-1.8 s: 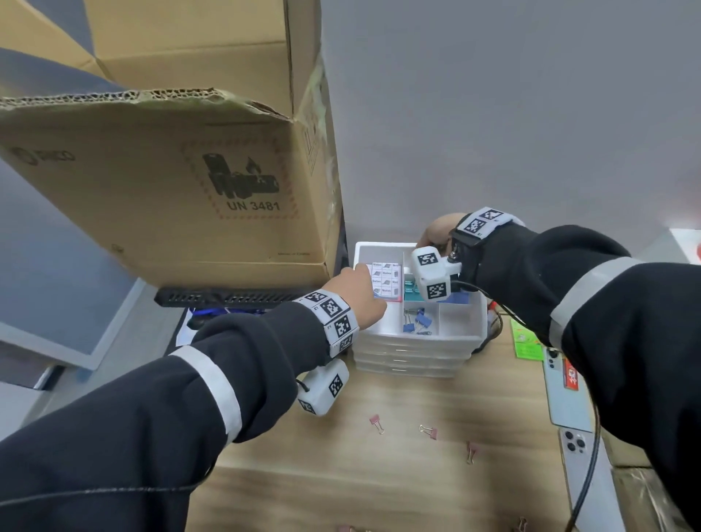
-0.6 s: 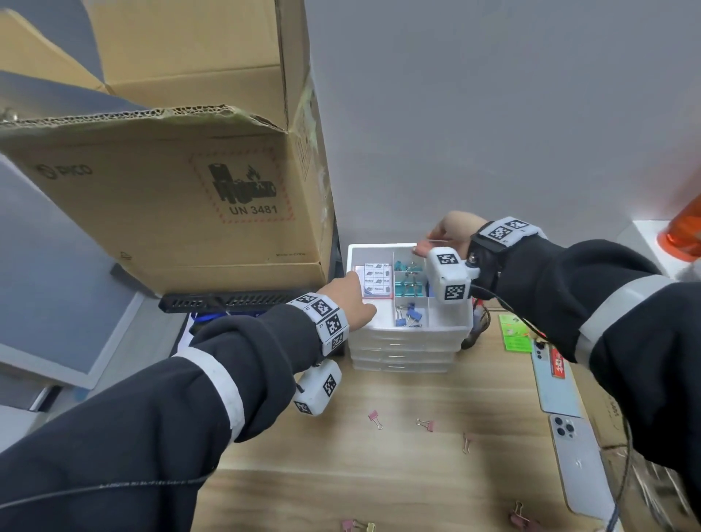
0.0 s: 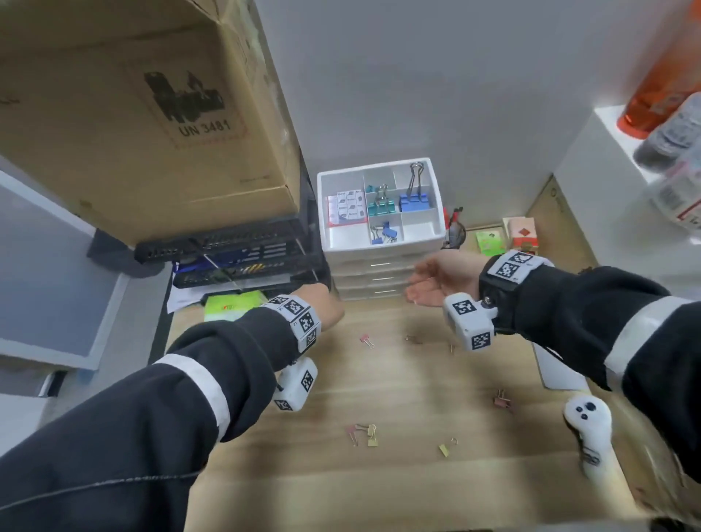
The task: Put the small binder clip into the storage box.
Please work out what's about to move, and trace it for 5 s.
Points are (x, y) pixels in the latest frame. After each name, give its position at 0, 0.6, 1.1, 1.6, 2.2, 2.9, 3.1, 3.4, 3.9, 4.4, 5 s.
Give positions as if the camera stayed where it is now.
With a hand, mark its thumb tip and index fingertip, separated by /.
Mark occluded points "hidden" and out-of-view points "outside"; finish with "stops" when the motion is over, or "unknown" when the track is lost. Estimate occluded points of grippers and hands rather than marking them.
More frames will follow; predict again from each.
pink binder clip: (502, 400) (502, 400) (502, 400) (502, 400) (465, 393) (416, 382) (414, 380) (414, 374) hidden hidden hidden
small pink binder clip: (353, 433) hidden hidden hidden hidden hidden (400, 356) (398, 357) (384, 348) hidden hidden
left hand: (338, 307)/(327, 313) (350, 447)/(350, 413) (346, 415)/(356, 415) (351, 408)/(351, 395) (365, 392)/(356, 401) (426, 367)/(399, 380) (416, 373)/(395, 373) (415, 373)/(399, 379) (384, 367)/(382, 366) (366, 342)/(369, 340) (373, 322)/(370, 332)
right hand: (417, 274)/(414, 285) (492, 371)/(490, 383) (500, 393)/(500, 400) (486, 418)/(491, 400) (476, 400)/(463, 387) (419, 383)/(411, 381) (415, 380)/(408, 374) (414, 371)/(407, 360) (438, 347)/(432, 346) (454, 341)/(464, 341) (445, 327)/(444, 338)

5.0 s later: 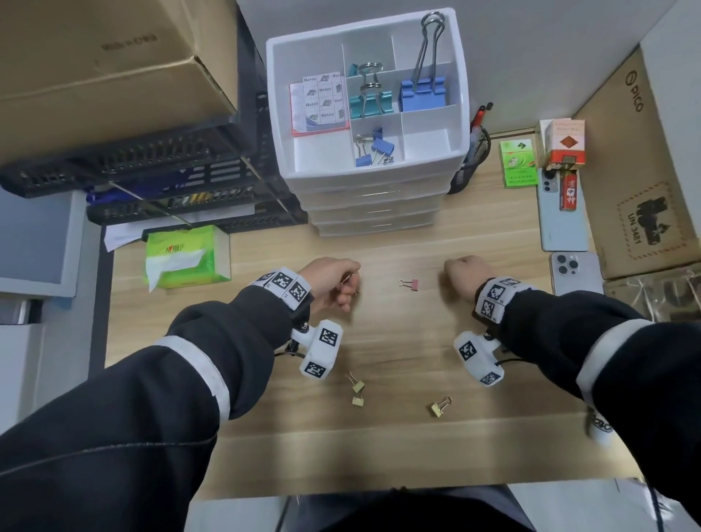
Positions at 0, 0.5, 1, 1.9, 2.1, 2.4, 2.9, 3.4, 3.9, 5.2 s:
small pink binder clip: hidden hidden (351, 291) (406, 259) hidden hidden hidden hidden hidden hidden
left hand: (358, 267)/(353, 282) (355, 280)/(347, 280) (343, 282)/(351, 283) (401, 256)/(401, 261) (417, 269)/(425, 270) (430, 269)/(447, 262) (354, 205)/(359, 211) (299, 128)/(283, 92) (302, 138)/(293, 112) (298, 157)/(290, 130)
right hand: (448, 270)/(447, 283) (414, 278)/(421, 272) (411, 281)/(418, 280) (407, 272)/(393, 281) (411, 262)/(395, 267) (419, 264)/(407, 270) (459, 210)/(472, 236) outside outside/(427, 0) outside/(442, 8)

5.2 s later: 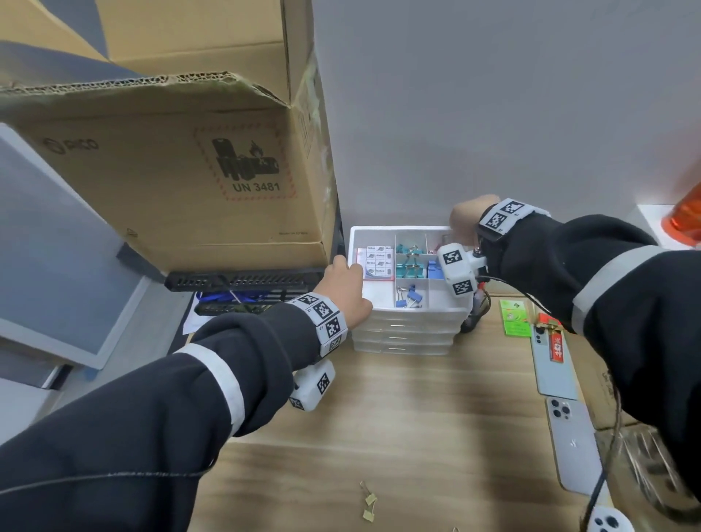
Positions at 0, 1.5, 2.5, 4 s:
small yellow binder clip: (370, 498) hidden (329, 490) hidden
yellow binder clip: hidden outside (372, 517) hidden
left hand: (362, 296)/(359, 278) (373, 491)/(379, 484) (327, 490)/(328, 482) (378, 304)/(378, 276)
right hand: (458, 225)/(457, 230) outside/(439, 528) (378, 517)/(359, 512) (444, 291)/(445, 282)

